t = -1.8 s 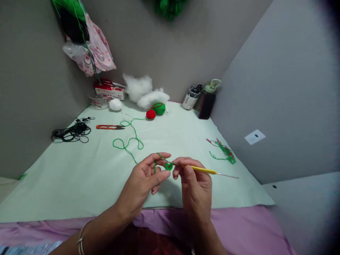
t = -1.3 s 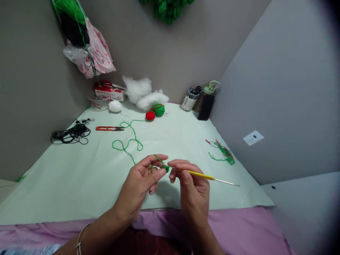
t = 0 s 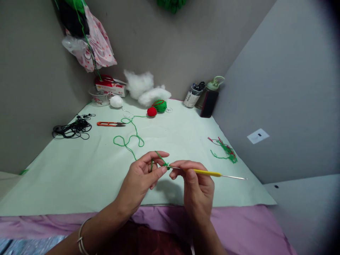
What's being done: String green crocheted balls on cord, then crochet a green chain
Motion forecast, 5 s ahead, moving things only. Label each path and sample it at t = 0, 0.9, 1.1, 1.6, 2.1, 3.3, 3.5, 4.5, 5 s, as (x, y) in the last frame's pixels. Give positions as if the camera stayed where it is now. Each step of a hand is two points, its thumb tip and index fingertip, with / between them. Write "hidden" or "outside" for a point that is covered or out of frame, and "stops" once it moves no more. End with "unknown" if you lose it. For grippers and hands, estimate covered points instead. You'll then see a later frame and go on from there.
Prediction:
yellow-handled crochet hook: (207, 173) (204, 181) (197, 181) (195, 196) (200, 182) (202, 177) (202, 172) (197, 185) (186, 200)
left hand: (169, 165)/(168, 155) (165, 169)/(168, 161) (161, 171)/(167, 162) (160, 169)/(165, 158) (164, 168)/(165, 157) (172, 170)/(170, 154) (174, 172)/(173, 155) (172, 166)/(170, 155) (172, 167)/(169, 151)
right hand: (188, 168)/(179, 168) (181, 173)/(172, 174) (172, 176)/(164, 177) (172, 179)/(163, 177) (178, 172)/(170, 172) (182, 171)/(177, 171) (187, 168)/(182, 168) (173, 174)/(169, 170) (173, 174)/(168, 169)

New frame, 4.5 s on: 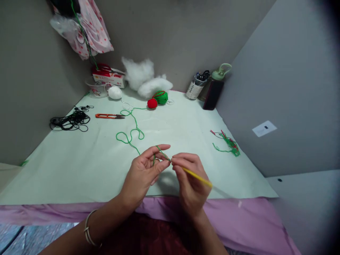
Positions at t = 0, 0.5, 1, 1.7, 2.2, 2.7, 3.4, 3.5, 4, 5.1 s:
yellow-handled crochet hook: (198, 178) (186, 193) (205, 166) (215, 181) (212, 188) (195, 200) (210, 174) (207, 167) (208, 164) (212, 169)
left hand: (172, 158)/(170, 147) (172, 159)/(169, 143) (173, 163)/(173, 150) (170, 163)/(171, 151) (167, 164)/(171, 153) (170, 163)/(172, 148) (168, 158)/(170, 151) (169, 159)/(170, 153) (168, 162)/(170, 153) (169, 164)/(169, 149)
right hand: (173, 167)/(169, 162) (173, 166)/(168, 161) (184, 159)/(177, 159) (187, 170)/(179, 169) (180, 173)/(173, 171) (175, 173)/(168, 168) (183, 164)/(177, 161) (185, 162)/(178, 162) (190, 162)/(180, 163) (190, 165)/(181, 166)

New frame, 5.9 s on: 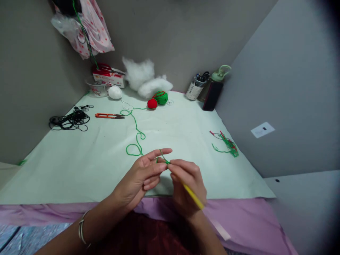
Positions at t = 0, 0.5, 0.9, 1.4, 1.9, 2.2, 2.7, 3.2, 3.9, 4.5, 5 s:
yellow-handled crochet hook: (194, 197) (183, 195) (202, 172) (208, 166) (209, 190) (177, 203) (202, 178) (202, 172) (214, 188) (214, 181) (211, 188)
right hand: (174, 174)/(167, 166) (171, 171)/(164, 165) (179, 164)/(174, 162) (190, 164)/(181, 165) (180, 175)/(172, 171) (167, 174)/(161, 166) (175, 168)/(168, 164) (180, 164)/(174, 163) (184, 175)/(177, 172) (187, 170)/(180, 168) (182, 176)/(175, 172)

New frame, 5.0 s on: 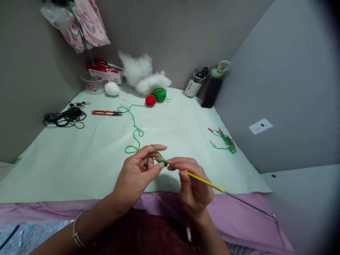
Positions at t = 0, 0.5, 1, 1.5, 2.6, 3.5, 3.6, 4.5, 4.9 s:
yellow-handled crochet hook: (209, 183) (183, 202) (186, 190) (199, 166) (196, 160) (202, 162) (204, 165) (202, 170) (201, 173)
left hand: (166, 162)/(166, 149) (168, 160)/(168, 146) (170, 161)/(169, 147) (169, 160)/(169, 152) (161, 156)/(166, 149) (164, 160)/(167, 150) (163, 160)/(167, 151) (165, 158)/(166, 145) (167, 162)/(166, 146)
right hand: (180, 172)/(174, 168) (169, 176)/(162, 169) (169, 169)/(163, 163) (179, 160)/(172, 159) (182, 157)/(177, 158) (187, 160)/(180, 161) (187, 162)/(180, 162) unknown

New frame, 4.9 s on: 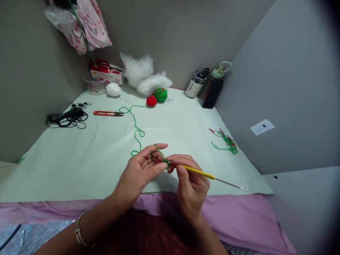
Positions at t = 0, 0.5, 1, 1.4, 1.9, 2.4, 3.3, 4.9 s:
yellow-handled crochet hook: (202, 174) (197, 168) (205, 166) (208, 182) (204, 185) (205, 178) (190, 192) (207, 186)
left hand: (168, 163)/(167, 146) (168, 162)/(171, 151) (164, 161)/(167, 153) (167, 162)/(168, 151) (163, 164)/(168, 151) (163, 158)/(166, 146) (168, 161)/(171, 150) (165, 162)/(168, 151)
right hand: (175, 166)/(169, 161) (179, 161)/(173, 160) (186, 164)/(177, 162) (179, 172)/(172, 168) (178, 171)/(169, 168) (182, 168)/(175, 164) (173, 169)/(166, 164) (179, 173)/(170, 168)

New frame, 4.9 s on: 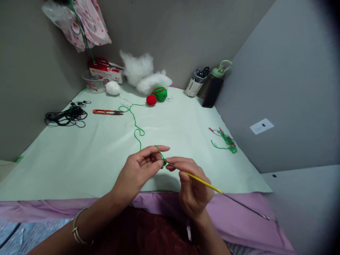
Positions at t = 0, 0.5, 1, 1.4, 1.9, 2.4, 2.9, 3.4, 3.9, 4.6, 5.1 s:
yellow-handled crochet hook: (208, 185) (210, 177) (204, 170) (200, 164) (199, 169) (205, 162) (212, 184) (201, 195) (204, 173) (202, 167) (207, 161)

